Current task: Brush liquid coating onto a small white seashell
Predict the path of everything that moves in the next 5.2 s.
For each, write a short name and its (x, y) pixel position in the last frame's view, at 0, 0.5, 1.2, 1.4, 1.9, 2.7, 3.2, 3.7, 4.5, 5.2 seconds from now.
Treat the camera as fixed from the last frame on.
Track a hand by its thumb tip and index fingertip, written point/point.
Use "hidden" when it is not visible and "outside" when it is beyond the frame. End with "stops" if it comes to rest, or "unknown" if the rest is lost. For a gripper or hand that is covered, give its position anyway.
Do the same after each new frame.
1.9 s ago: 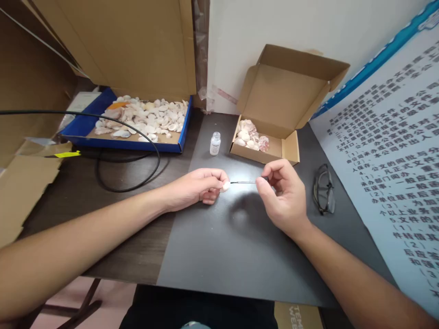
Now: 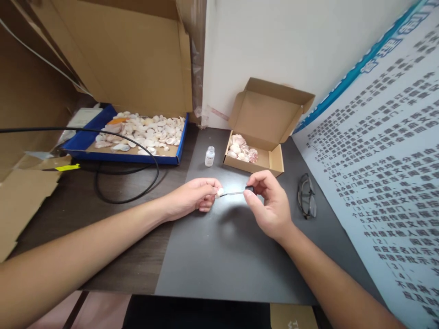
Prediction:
right hand: (246, 192)/(251, 190) (246, 195)/(252, 192) (248, 197)/(255, 192) (250, 196)/(258, 191) (250, 202)/(256, 196) (252, 202)/(256, 196) (250, 201)/(254, 197) (249, 200)/(253, 195) stops

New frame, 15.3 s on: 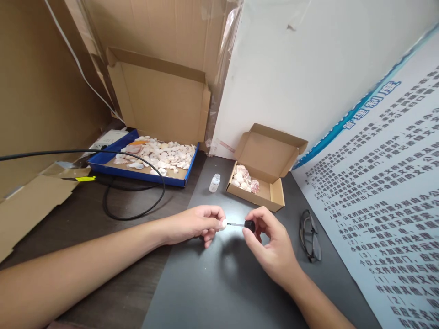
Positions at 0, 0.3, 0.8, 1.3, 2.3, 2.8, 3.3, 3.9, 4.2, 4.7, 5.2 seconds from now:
black cap with applicator brush: (242, 225) (242, 226) (243, 226) (248, 225) (245, 223) (248, 216) (246, 222) (241, 222) (241, 222) (246, 223) (242, 228)
right hand: (247, 229)/(248, 225) (247, 230)/(248, 226) (247, 231)/(249, 227) (253, 229)/(255, 224) (250, 225)/(252, 220) (257, 216)/(258, 213) (253, 224)/(254, 218) (247, 219)/(249, 219) (247, 219)/(250, 219) (249, 223)/(252, 223) (244, 225)/(248, 228)

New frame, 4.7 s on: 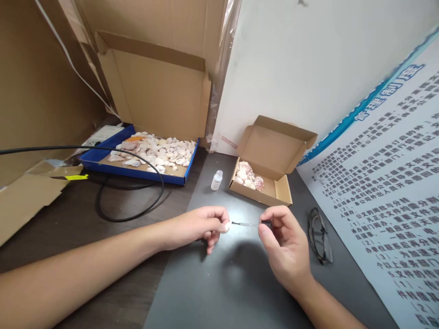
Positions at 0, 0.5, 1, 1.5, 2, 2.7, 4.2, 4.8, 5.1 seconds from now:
right hand: (255, 225)/(259, 225) (250, 227)/(254, 230) (253, 224)/(258, 225) (251, 229)/(258, 232) (252, 226)/(255, 229) (254, 231)/(261, 233) (255, 234)/(264, 233) (252, 237)/(260, 234) (255, 237)/(264, 236)

